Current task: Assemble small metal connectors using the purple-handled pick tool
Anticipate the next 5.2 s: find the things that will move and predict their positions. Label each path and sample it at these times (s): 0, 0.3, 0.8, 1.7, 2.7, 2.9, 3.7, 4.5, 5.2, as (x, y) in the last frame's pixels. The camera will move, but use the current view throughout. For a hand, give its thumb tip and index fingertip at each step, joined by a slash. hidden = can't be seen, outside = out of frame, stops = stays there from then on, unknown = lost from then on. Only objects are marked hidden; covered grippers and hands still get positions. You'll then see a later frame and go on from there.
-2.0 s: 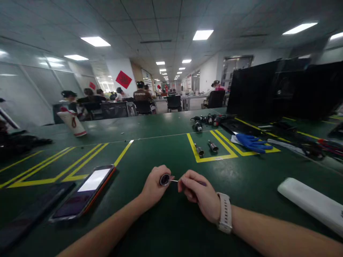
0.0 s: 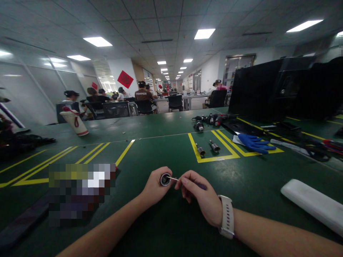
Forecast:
purple-handled pick tool: (190, 182) (189, 185) (190, 184) (190, 184) (192, 185) (193, 186) (190, 189) (187, 192) (186, 195)
right hand: (182, 179)/(179, 186) (180, 181)/(179, 190) (181, 180)/(179, 189) (182, 180)/(179, 189) (183, 180)/(181, 189) (183, 181)/(181, 191) (179, 183)/(178, 193) (177, 189)/(175, 197) (177, 193)/(175, 201)

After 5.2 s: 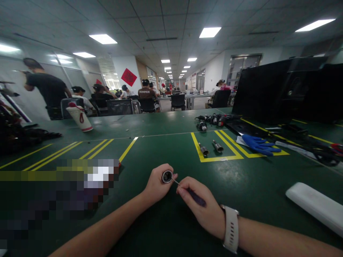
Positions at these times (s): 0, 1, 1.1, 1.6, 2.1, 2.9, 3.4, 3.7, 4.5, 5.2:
purple-handled pick tool: (190, 193) (190, 193) (190, 194) (190, 193) (197, 188) (196, 185) (195, 186) (194, 186) stops
cylindrical metal connector: (167, 176) (167, 176) (168, 177) (167, 176) (171, 183) (171, 182) (170, 180) (170, 180) (167, 178) (167, 178)
left hand: (177, 175)/(172, 180) (176, 175)/(171, 179) (176, 176)/(172, 180) (177, 176)/(171, 180) (178, 182)/(176, 185) (175, 181)/(175, 185) (177, 179)/(175, 183) (177, 180)/(174, 184) stops
right hand: (181, 190)/(179, 198) (181, 192)/(180, 199) (181, 191)/(181, 199) (181, 190)/(180, 199) (186, 182)/(186, 195) (187, 178)/(187, 189) (187, 180)/(185, 190) (185, 181)/(183, 191) (183, 181)/(180, 189) (184, 179)/(180, 187)

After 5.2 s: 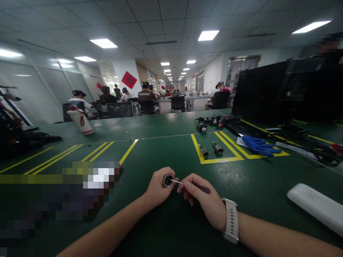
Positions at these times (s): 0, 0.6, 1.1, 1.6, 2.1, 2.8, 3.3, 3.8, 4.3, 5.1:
purple-handled pick tool: (193, 186) (197, 188) (196, 185) (198, 188) (196, 186) (195, 185) (197, 185) (196, 184) (196, 184) (198, 192)
cylindrical metal connector: (168, 181) (170, 182) (170, 184) (171, 184) (170, 184) (170, 184) (170, 182) (169, 180) (169, 181) (174, 187)
left hand: (177, 179)/(173, 184) (177, 180)/(174, 184) (176, 184)/(175, 187) (178, 183)/(176, 186) (178, 183)/(175, 185) (178, 184)/(175, 186) (179, 182)/(175, 185) (178, 181)/(174, 185) (179, 182)/(174, 185) (179, 188)/(179, 189)
right hand: (184, 181)/(180, 190) (188, 182)/(186, 194) (188, 179)/(187, 189) (188, 182)/(188, 194) (188, 180)/(187, 190) (187, 179)/(186, 188) (189, 180)/(186, 188) (188, 180)/(185, 188) (188, 180)/(185, 188) (187, 185)/(188, 199)

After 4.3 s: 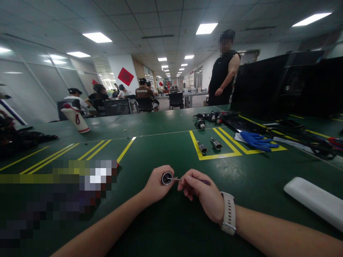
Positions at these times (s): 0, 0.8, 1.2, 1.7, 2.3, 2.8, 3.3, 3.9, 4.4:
purple-handled pick tool: (193, 181) (195, 188) (195, 182) (194, 183) (194, 185) (191, 183) (186, 186) (230, 139) (232, 141)
cylindrical metal connector: (167, 178) (172, 184) (168, 179) (169, 182) (164, 177) (168, 179) (177, 187) (224, 141) (227, 145)
left hand: (177, 179)/(172, 182) (177, 185)/(176, 186) (175, 181)/(173, 183) (176, 182)/(174, 184) (177, 176)/(171, 180) (179, 179)/(175, 175) (183, 196)/(188, 176) (184, 189)/(186, 172) (186, 180)/(188, 171)
right hand: (185, 177)/(183, 184) (185, 182)/(185, 195) (187, 175)/(185, 187) (186, 176)/(185, 188) (186, 180)/(183, 191) (180, 195)/(182, 187) (185, 196)/(180, 193) (223, 141)/(225, 137) (228, 148)/(227, 143)

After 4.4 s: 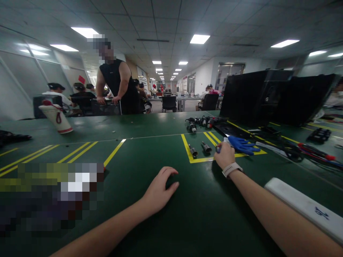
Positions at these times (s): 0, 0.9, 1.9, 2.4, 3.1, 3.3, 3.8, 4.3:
purple-handled pick tool: (221, 145) (210, 148) (192, 165) (200, 192) (190, 202) (191, 193) (191, 229) (192, 225)
cylindrical metal connector: (193, 151) (188, 181) (180, 210) (167, 199) (168, 196) (167, 196) (165, 197) (164, 198)
left hand: (177, 183)/(180, 175) (193, 200)/(199, 198) (175, 236)/(193, 233) (165, 195)/(169, 188) (165, 194)/(169, 186) (164, 199)/(166, 186) (169, 202)/(168, 187) (165, 204)/(167, 188)
right hand: (218, 152)/(217, 147) (209, 153)/(206, 149) (193, 170)/(186, 166) (187, 197)/(203, 215) (176, 204)/(189, 221) (185, 175)/(191, 197) (179, 227)/(187, 239) (180, 221)/(188, 238)

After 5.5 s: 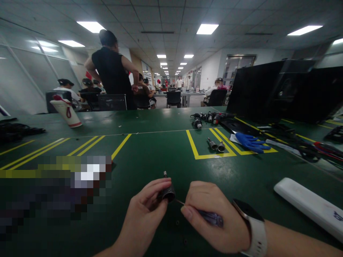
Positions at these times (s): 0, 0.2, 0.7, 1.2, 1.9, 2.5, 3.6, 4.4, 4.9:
purple-handled pick tool: (197, 212) (197, 211) (196, 211) (193, 211) (189, 226) (180, 220) (182, 218) (185, 220) (198, 201)
right hand: (185, 209)/(193, 227) (185, 210)/(193, 228) (183, 208)/(192, 228) (182, 208)/(190, 227) (179, 223)/(180, 233) (177, 230)/(184, 240) (178, 230)/(184, 238) (182, 229)/(188, 243) (182, 195)/(194, 220)

